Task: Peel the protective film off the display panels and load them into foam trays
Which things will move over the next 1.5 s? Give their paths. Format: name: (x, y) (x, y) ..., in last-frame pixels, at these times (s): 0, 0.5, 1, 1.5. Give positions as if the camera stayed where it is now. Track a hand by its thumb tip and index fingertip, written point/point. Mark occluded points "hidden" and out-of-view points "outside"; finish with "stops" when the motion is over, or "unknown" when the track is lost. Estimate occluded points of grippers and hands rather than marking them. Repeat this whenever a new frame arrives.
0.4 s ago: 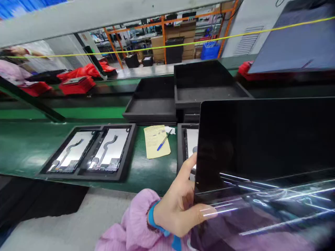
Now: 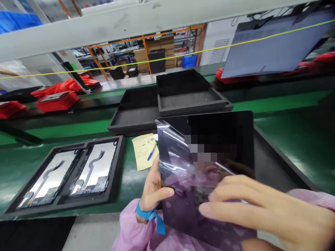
black display panel with clear film: (205, 178) (203, 189) (204, 172) (201, 159)
left hand: (174, 188)/(162, 150) (170, 177)/(164, 144) (161, 153)/(159, 136) (161, 149)/(158, 143)

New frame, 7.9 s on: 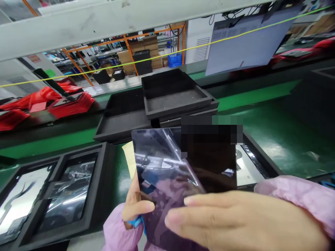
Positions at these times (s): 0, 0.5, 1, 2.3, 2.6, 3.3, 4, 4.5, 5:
black display panel with clear film: (186, 188) (184, 167) (177, 178) hidden (35, 199) (36, 204) (46, 193) (56, 144) (50, 143)
black two-slot foam tray: (50, 195) (50, 195) (50, 195) (50, 195) (50, 195) (50, 195) (36, 195) (48, 147) (44, 145)
blue ballpoint pen: hidden hidden hidden (126, 164) (126, 164) (139, 159) (144, 160) (142, 155) (144, 151)
right hand: (218, 246)/(194, 224) (182, 115)/(193, 125) (186, 110)/(194, 120) unknown

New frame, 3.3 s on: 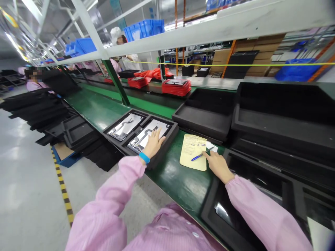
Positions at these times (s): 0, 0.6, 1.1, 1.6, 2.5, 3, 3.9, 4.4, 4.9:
black display panel with clear film: (149, 136) (142, 132) (154, 107) (154, 105) (154, 99) stops
black display panel with clear film: (251, 199) (251, 199) (251, 199) (251, 199) (251, 199) (251, 199) (251, 199) (268, 217) (252, 226)
black two-slot foam tray: (139, 134) (137, 129) (149, 106) (149, 105) (149, 100) stops
blue ballpoint pen: (199, 155) (201, 160) (204, 155) (210, 155) (208, 153) (207, 155) (200, 162) stops
left hand: (164, 139)/(161, 131) (138, 158)/(116, 145) (145, 127)/(139, 118) unknown
right hand: (205, 159)/(204, 154) (209, 159)/(207, 158) (209, 157)/(206, 157) (208, 152)/(208, 152) (192, 151)/(197, 157) (192, 152)/(197, 158) (272, 181)/(281, 184) (329, 196)/(329, 215) outside/(308, 240)

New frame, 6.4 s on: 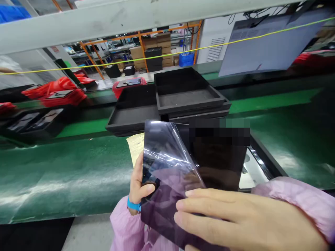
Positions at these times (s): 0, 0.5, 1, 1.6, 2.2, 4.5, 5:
black display panel with clear film: (194, 181) (186, 170) (195, 154) (201, 152) (195, 163) hidden hidden
black display panel with clear film: (254, 169) (254, 169) (254, 169) (254, 169) (254, 169) (207, 167) (207, 168)
left hand: (156, 181)/(143, 152) (150, 142)/(148, 129) unknown
right hand: (206, 245)/(193, 224) (197, 128)/(211, 137) (207, 104)/(213, 118) (221, 106)/(224, 120) (210, 138)/(210, 134) unknown

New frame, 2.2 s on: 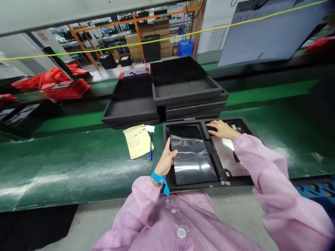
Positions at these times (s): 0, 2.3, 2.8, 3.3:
black display panel with clear film: (233, 149) (218, 152) (210, 156) (189, 163)
left hand: (180, 150)/(170, 137) (177, 186)/(170, 141) (170, 184)/(167, 146) (160, 180)/(150, 147)

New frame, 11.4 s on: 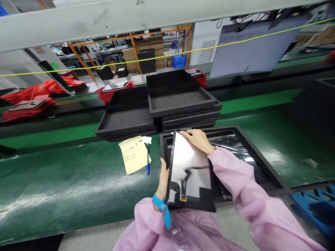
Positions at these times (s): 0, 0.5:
left hand: (176, 159)/(187, 159) (173, 160)/(168, 155)
right hand: (182, 132)/(186, 134) (205, 138)/(208, 137)

